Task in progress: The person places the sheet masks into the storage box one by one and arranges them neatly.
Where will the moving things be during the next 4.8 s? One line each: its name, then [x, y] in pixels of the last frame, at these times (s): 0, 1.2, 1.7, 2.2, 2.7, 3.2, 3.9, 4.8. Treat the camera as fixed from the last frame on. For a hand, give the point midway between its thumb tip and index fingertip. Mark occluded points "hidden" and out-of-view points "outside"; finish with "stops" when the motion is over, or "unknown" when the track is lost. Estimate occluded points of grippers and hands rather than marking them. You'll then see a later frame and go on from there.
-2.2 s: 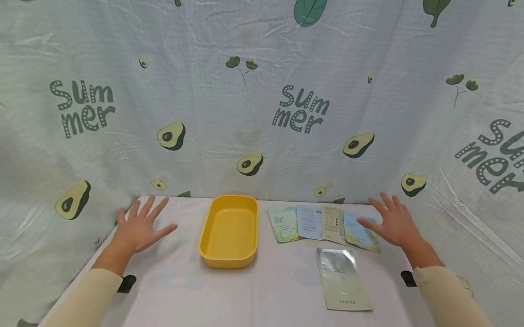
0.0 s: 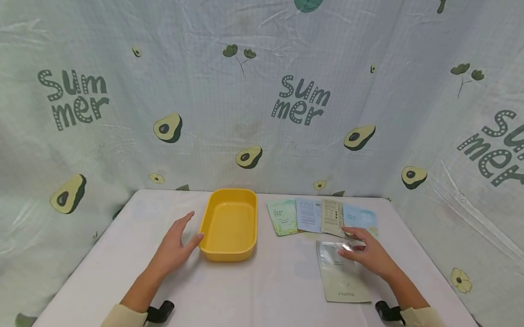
right hand: [337, 239] [339, 250] stops

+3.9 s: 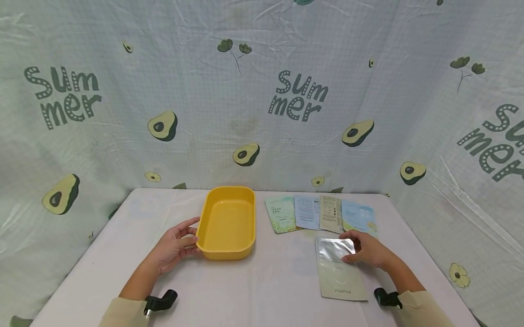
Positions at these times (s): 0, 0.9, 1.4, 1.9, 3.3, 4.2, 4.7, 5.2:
silver sheet mask packet: [341, 269] [338, 269] [335, 267] [331, 264] [305, 251] [286, 242] [280, 235] [272, 227]
right hand: [337, 249] [335, 248] [333, 245] [331, 242] [308, 230] [290, 220] [285, 213] [277, 205]

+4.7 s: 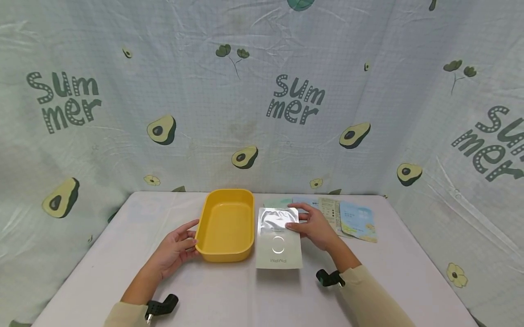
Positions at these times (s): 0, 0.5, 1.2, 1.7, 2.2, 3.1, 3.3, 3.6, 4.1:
silver sheet mask packet: [278, 237] [271, 228] [257, 223] [246, 219] [235, 218] [230, 221] [229, 221] [230, 223] [229, 226]
right hand: [283, 215] [276, 207] [263, 202] [253, 198] [243, 196] [235, 199] [233, 200] [232, 202] [232, 205]

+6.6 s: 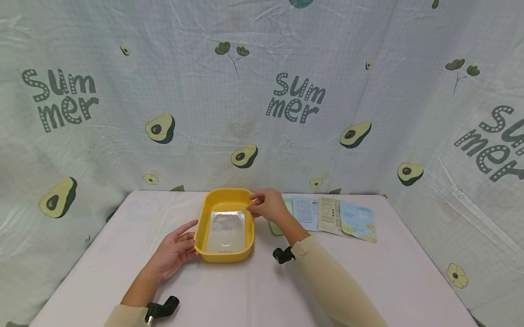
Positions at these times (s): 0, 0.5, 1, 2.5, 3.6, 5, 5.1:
right hand: [244, 204] [259, 207] [272, 213] [334, 216] [355, 208] stops

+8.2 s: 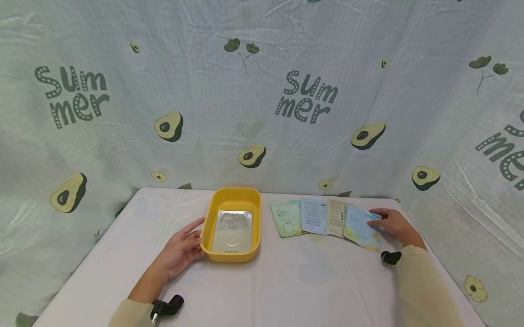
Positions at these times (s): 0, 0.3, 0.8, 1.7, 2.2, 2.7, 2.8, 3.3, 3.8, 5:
light blue sheet mask packet with yellow-green print: [363, 228] [363, 229] [361, 230] [359, 231] [355, 232] [349, 232] [348, 233] [341, 237] [331, 239] [306, 242]
right hand: [367, 219] [366, 219] [366, 220] [363, 217] [358, 216] [354, 215] [353, 216] [348, 218] [338, 220] [313, 220]

